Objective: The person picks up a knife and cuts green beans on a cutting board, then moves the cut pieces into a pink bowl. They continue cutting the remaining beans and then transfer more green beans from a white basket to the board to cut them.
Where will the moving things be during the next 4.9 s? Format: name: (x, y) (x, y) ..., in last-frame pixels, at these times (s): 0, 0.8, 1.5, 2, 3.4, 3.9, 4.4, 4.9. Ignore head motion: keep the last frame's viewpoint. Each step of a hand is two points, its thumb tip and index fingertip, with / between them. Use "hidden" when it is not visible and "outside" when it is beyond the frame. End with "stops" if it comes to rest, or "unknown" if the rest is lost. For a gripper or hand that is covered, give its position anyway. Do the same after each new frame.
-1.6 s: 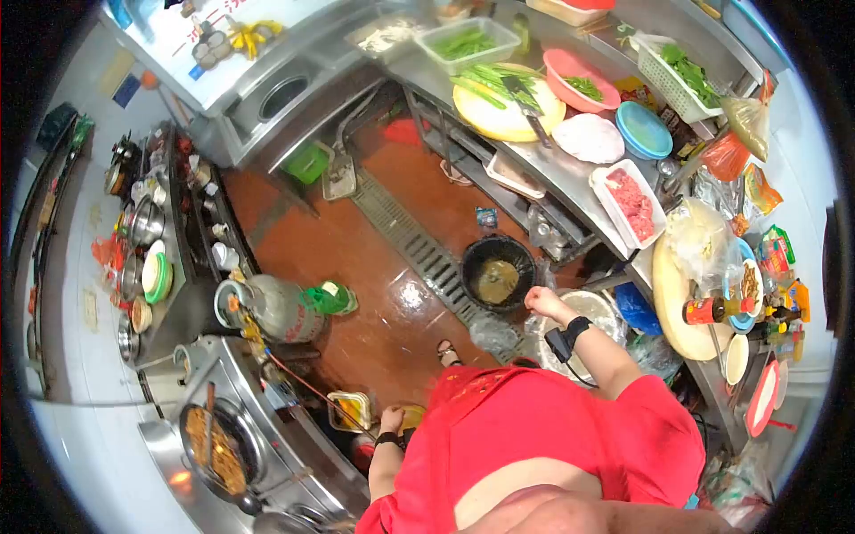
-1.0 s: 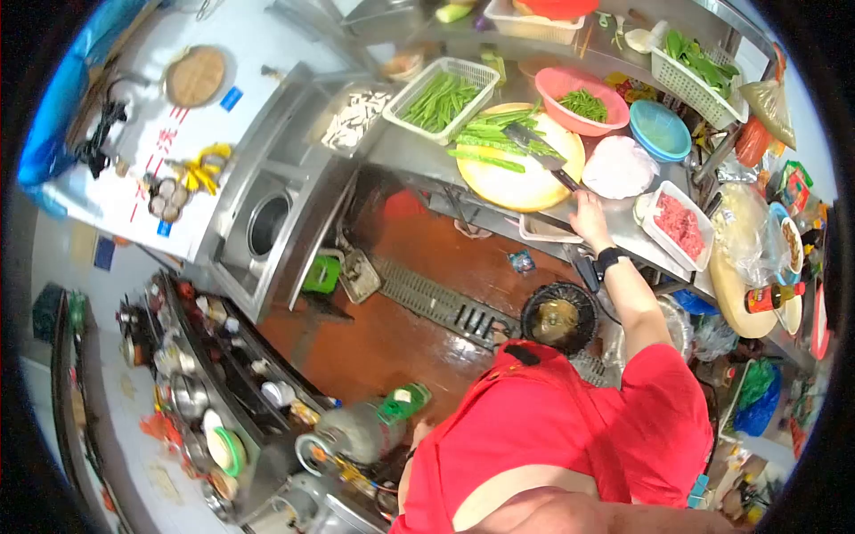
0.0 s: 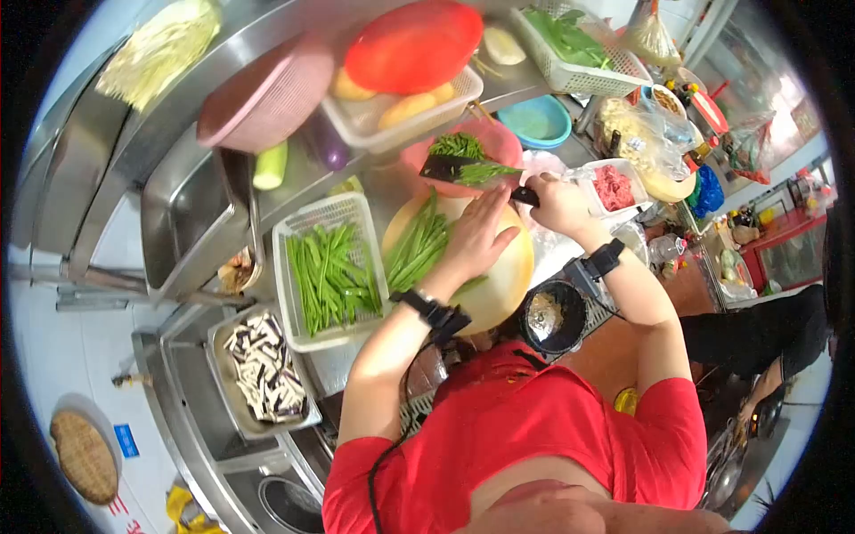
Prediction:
cleaver with dark handle: (478, 176) (544, 176) (507, 269) (512, 281) (484, 286) stops
scoop of sliced green beans: (482, 171) (457, 156) stops
small bunch of green beans: (447, 298) (447, 298) (460, 290) (468, 293) (464, 294) (451, 297) (458, 298) (458, 299)
left hand: (511, 232)/(504, 194) (468, 187)/(449, 160) (448, 303)/(448, 294) (456, 303)/(457, 294) (446, 307)/(447, 298) (429, 313)/(432, 306) (444, 309)/(448, 302) (441, 310)/(443, 302)
right hand: (528, 205)/(532, 188) (594, 217)/(589, 200) (535, 294)/(536, 284) (541, 297)/(546, 292) (517, 294)/(521, 286) (516, 295)/(520, 287) stops

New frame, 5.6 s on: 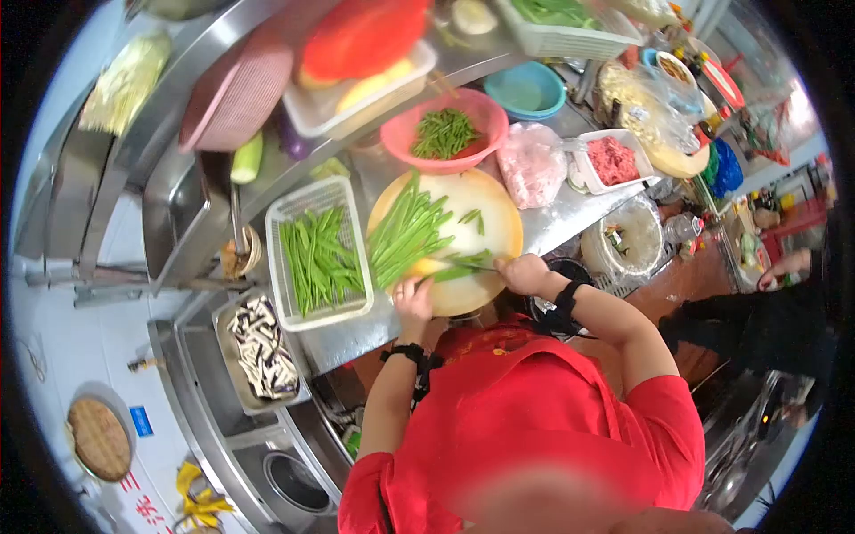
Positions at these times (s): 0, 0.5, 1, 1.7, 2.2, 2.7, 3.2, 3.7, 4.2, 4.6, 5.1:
cleaver with dark handle: (470, 266) (477, 264) (465, 270) (459, 265) (456, 268) (458, 269) (450, 274) (448, 274) (450, 274) (452, 276) (462, 271)
small bunch of green beans: (448, 274) (460, 268) (435, 279) (433, 278) (437, 276) (438, 276) (432, 279) (430, 281) (432, 282) (434, 281) (442, 274)
left hand: (428, 291)/(431, 279) (458, 277)/(456, 254) (420, 297)/(416, 290) (420, 290)/(419, 287) (427, 289)/(426, 284) (430, 287)/(429, 282) (428, 288)/(425, 285) (422, 291)/(420, 288) (417, 290)/(414, 288) (424, 286)/(421, 284) (405, 277)/(399, 267)
right hand: (504, 275)/(506, 268) (498, 274)/(494, 267) (500, 272)/(493, 263) (497, 275)/(501, 265) (491, 278)/(496, 267) (490, 278)/(499, 269) (484, 281)/(490, 270) (486, 282)/(489, 274) (482, 286)/(492, 275) (484, 286)/(492, 275) (494, 282)/(503, 272)

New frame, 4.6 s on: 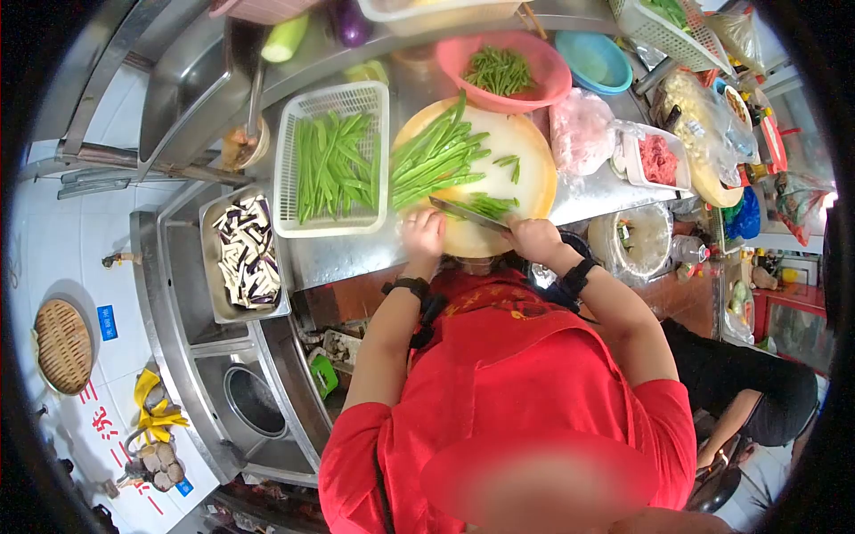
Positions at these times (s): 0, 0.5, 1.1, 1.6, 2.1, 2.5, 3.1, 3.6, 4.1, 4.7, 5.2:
cleaver with dark handle: (474, 216) (487, 213) (508, 191) (501, 202) (502, 215) (491, 213) (484, 211) stops
small bunch of green beans: (453, 216) (466, 211) (504, 174) stops
small bunch of green beans: hidden (440, 182) (444, 195) (456, 214) (458, 218) (457, 218) (453, 217) (452, 215) (450, 214) (450, 215) (457, 214)
left hand: (442, 219)/(440, 216) (424, 203)/(421, 192) (417, 216)/(412, 207) (441, 224)/(435, 213) (442, 226)/(439, 218) (441, 225)/(439, 218) (439, 225)/(437, 211) (431, 224)/(430, 214) (424, 222)/(427, 213) (427, 223)/(429, 216) (439, 221)/(441, 216)
right hand: (506, 236)/(516, 227) (518, 235)/(529, 227) (533, 218)/(545, 214) (528, 228)/(538, 223) (533, 235)/(544, 231) (525, 233)/(534, 226) (516, 228)/(526, 221) stops

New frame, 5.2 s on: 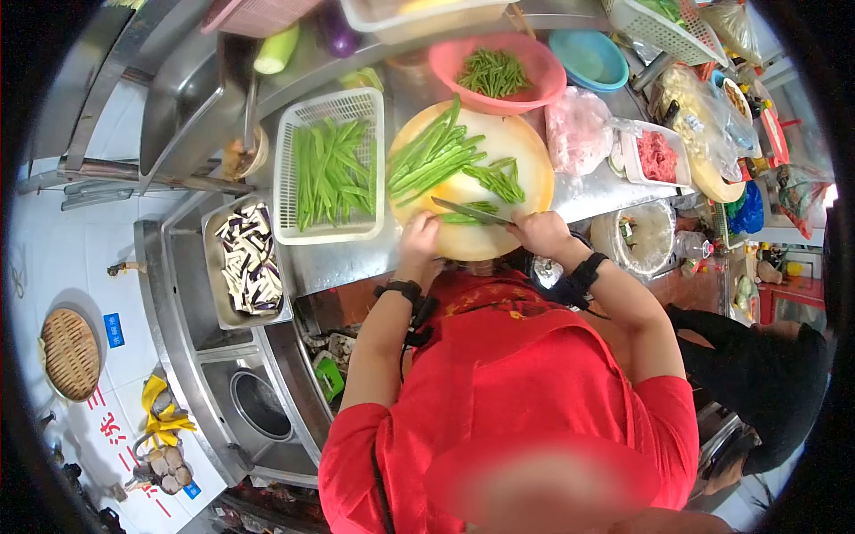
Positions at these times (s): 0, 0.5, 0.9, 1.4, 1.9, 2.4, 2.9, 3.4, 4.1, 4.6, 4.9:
cleaver with dark handle: (477, 214) (468, 215) (464, 215) (467, 219) (463, 221) (479, 216) (497, 206) (495, 207) (486, 211) (481, 216) (478, 215)
small bunch of green beans: (454, 218) (454, 219) (451, 219) (447, 219) (447, 220) (485, 205) (503, 189) (497, 185) stops
small bunch of green beans: hidden hidden hidden hidden hidden (436, 178) (429, 189) (450, 222) stops
left hand: (436, 226)/(438, 220) (439, 225)/(438, 220) (439, 224)/(439, 221) (437, 223)/(435, 220) (434, 223)/(432, 220) (423, 202)/(416, 186) (413, 218)/(408, 210) (430, 236)/(431, 222) (433, 229)/(437, 220) (430, 230)/(437, 223) (424, 232)/(437, 224)
right hand: (509, 232)/(520, 224) (502, 235)/(513, 227) (496, 234)/(508, 226) (497, 236)/(508, 228) (492, 240)/(505, 233) (506, 237)/(519, 232) (521, 231)/(534, 226) (523, 230)/(535, 226) (517, 233)/(530, 228) (511, 234)/(524, 229) (509, 233)/(520, 228)

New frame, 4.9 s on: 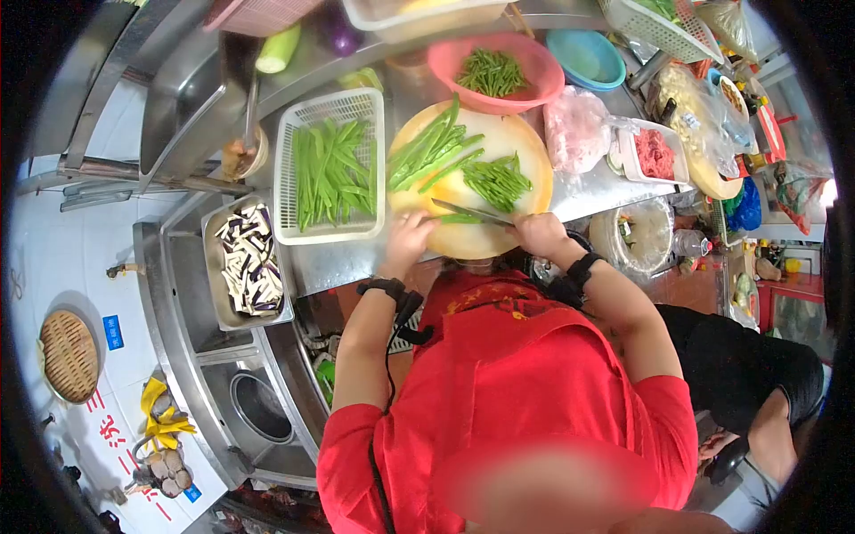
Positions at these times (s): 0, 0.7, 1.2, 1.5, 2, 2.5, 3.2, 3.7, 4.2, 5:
cleaver with dark handle: (478, 214) (482, 211) (485, 209) (484, 213) (478, 218) (475, 216) (469, 216) (465, 218) (461, 219) (456, 224)
right hand: (510, 231)/(520, 226) (514, 230)/(524, 223) (518, 230)/(529, 224) (516, 232)/(526, 226) (511, 235)/(521, 228) (507, 232)/(519, 226) (502, 234)/(513, 227) (500, 237)/(509, 231) (495, 240)/(507, 233) (490, 243)/(501, 236)

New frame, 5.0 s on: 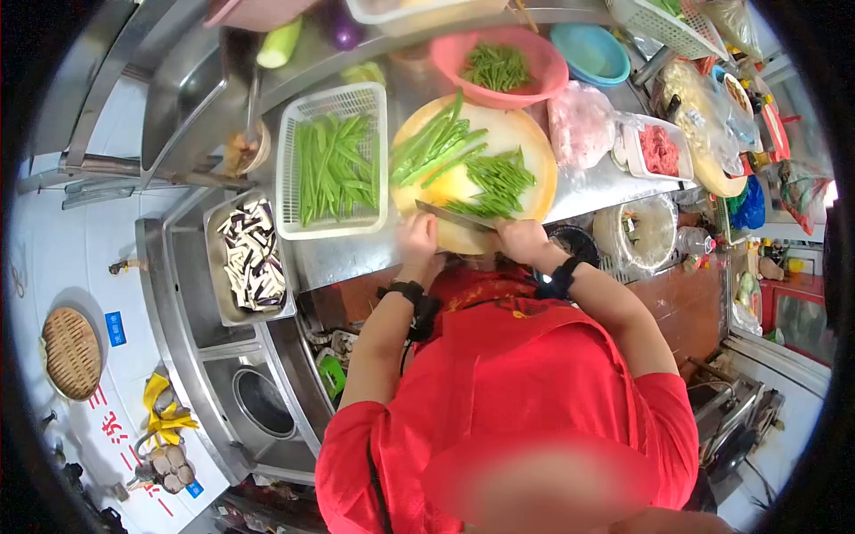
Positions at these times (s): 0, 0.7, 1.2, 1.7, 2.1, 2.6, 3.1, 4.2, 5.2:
cleaver with dark handle: (460, 219) (485, 230) (498, 186) (498, 187) (499, 194) (503, 205) (491, 211) (478, 208) (477, 212)
small bunch of green beans: (446, 216) (476, 206) (503, 171) stops
small bunch of green beans: hidden (442, 165) (432, 192) (453, 212) stops
left hand: (433, 223)/(431, 220) (435, 185)/(428, 175) (420, 213)/(413, 201) (430, 225)/(429, 212) (447, 221)/(447, 208) (447, 222)/(448, 213) (446, 224)/(450, 215) (441, 223)/(445, 216) (441, 223)/(444, 218)
right hand: (493, 238)/(505, 231) (514, 248)/(527, 240) (522, 215)/(535, 211) (522, 215)/(534, 211) (528, 222)/(540, 219) (533, 229)/(546, 225) (523, 227)/(536, 221) (513, 226)/(525, 221) (510, 231)/(522, 224)

